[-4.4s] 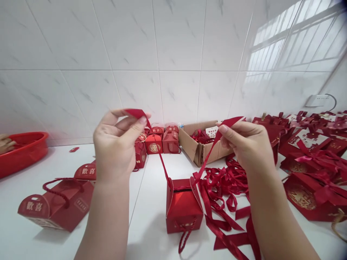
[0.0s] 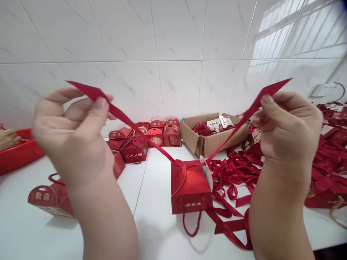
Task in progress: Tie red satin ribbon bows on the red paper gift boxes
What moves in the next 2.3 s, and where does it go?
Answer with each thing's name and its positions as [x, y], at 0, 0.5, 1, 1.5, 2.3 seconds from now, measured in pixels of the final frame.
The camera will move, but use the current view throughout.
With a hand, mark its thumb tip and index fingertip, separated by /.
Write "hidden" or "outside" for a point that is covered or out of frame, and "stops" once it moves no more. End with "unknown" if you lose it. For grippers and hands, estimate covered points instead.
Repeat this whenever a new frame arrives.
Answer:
red satin ribbon: [130, 123] [144, 133] [156, 136] [158, 136] [165, 137]
red paper gift box with cord handle: [190, 187] [180, 194] [182, 195] [183, 199] [186, 204]
left hand: [103, 103]/[75, 95] [131, 110]/[117, 99] [151, 115]/[147, 110] [152, 116]/[150, 105] [161, 114]/[149, 117]
right hand: [258, 101]/[266, 100] [227, 111]/[232, 112] [216, 115]/[218, 116] [213, 111]/[217, 108] [218, 110]/[232, 116]

